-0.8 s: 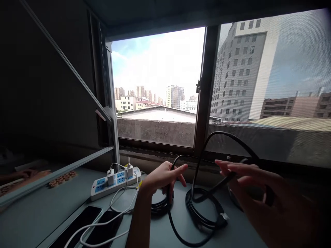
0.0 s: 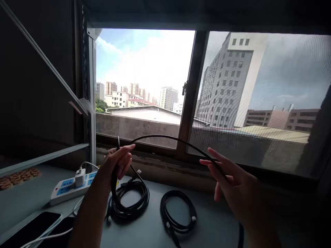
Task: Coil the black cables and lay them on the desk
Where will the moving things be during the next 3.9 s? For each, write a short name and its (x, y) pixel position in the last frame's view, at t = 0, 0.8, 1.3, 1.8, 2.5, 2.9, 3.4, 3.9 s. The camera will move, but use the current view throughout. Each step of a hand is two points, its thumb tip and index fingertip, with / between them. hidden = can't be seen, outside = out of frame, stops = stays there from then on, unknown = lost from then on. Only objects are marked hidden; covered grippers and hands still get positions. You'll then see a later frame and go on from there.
black HDMI cable: (168, 141) (176, 166) (165, 169) (194, 171) (193, 173) (182, 182) (180, 183) (179, 175)
left hand: (136, 144)/(118, 163) (123, 139)/(128, 166) (117, 158)/(117, 187) (124, 153)/(115, 167) (161, 157)/(154, 168) (152, 151)/(151, 162) (159, 151)/(160, 157) (158, 150)/(158, 154)
right hand: (209, 162)/(209, 148) (237, 168)/(232, 161) (198, 160)/(190, 166) (221, 160)/(219, 156) (221, 157)/(221, 148) (205, 154)/(202, 152) (193, 173)/(197, 171) (198, 161)/(195, 161)

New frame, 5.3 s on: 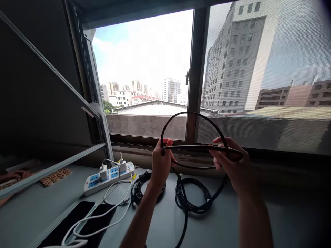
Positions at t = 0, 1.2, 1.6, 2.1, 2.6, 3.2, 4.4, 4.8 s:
black HDMI cable: (195, 147) (200, 182) (211, 180) (235, 160) (271, 162) (195, 172) (187, 151) (187, 165)
left hand: (171, 140)/(172, 145) (180, 152)/(184, 153) (175, 166)/(165, 190) unknown
right hand: (208, 146)/(212, 145) (215, 158)/(212, 147) (239, 149)/(243, 138) (271, 149)/(278, 136) (305, 162)/outside (222, 148)/(219, 139) (203, 149)/(205, 142) (191, 162)/(199, 177)

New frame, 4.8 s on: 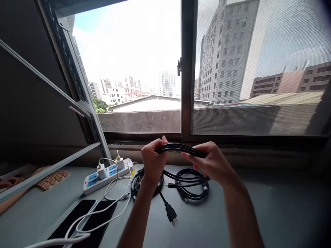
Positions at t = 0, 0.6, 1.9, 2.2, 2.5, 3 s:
black HDMI cable: (180, 157) (191, 141) (179, 153) (174, 160) (171, 153) (192, 164)
left hand: (167, 139)/(161, 156) (187, 149)/(195, 170) (171, 139)/(160, 151) (162, 135)/(150, 152) (160, 133)/(151, 149) (182, 156)/(180, 156)
right hand: (183, 153)/(192, 167) (205, 137)/(211, 162) (185, 137)/(186, 136) (176, 146)/(185, 159) (174, 149)/(180, 128) (197, 145)/(194, 143)

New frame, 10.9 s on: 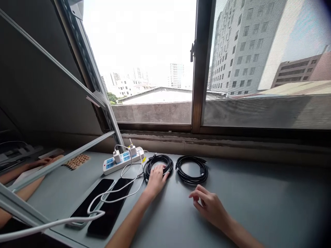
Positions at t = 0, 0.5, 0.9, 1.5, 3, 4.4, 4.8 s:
black HDMI cable: (158, 167) (155, 158) (156, 153) (165, 164) (180, 128) (214, 143) (204, 132)
left hand: (167, 171)/(167, 169) (150, 158)/(152, 162) (154, 162)/(152, 163) (154, 169)/(151, 171) (119, 119)/(130, 151) (205, 145)/(197, 161) (178, 124)/(187, 129)
right hand: (197, 198)/(191, 200) (197, 199)/(190, 201) (197, 199)/(191, 201) (186, 190)/(182, 174) (244, 136)/(242, 132) (227, 122)/(231, 114) (218, 122)/(226, 115)

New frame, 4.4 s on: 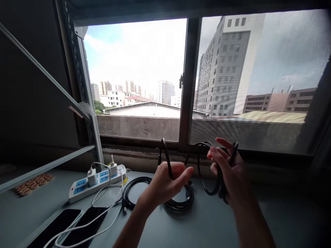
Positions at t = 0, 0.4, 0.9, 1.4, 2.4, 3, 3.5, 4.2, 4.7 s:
black HDMI cable: (199, 169) (191, 157) (172, 146) (179, 161) (158, 154) (171, 179) (183, 160) (172, 158) (178, 163)
left hand: (192, 169)/(184, 186) (167, 146)/(175, 151) (160, 144)/(164, 144) (174, 147)/(181, 156) (159, 156)/(161, 155) (166, 170)/(177, 171) (169, 154)/(169, 159) (153, 152)/(146, 173) (165, 149)/(158, 164)
right hand: (210, 147)/(214, 140) (202, 147)/(209, 141) (192, 152)/(191, 141) (185, 157)/(180, 165) (163, 174)/(164, 165) (175, 164)/(168, 158) (196, 152)/(191, 157) (187, 161)/(184, 163) (187, 166)/(190, 169)

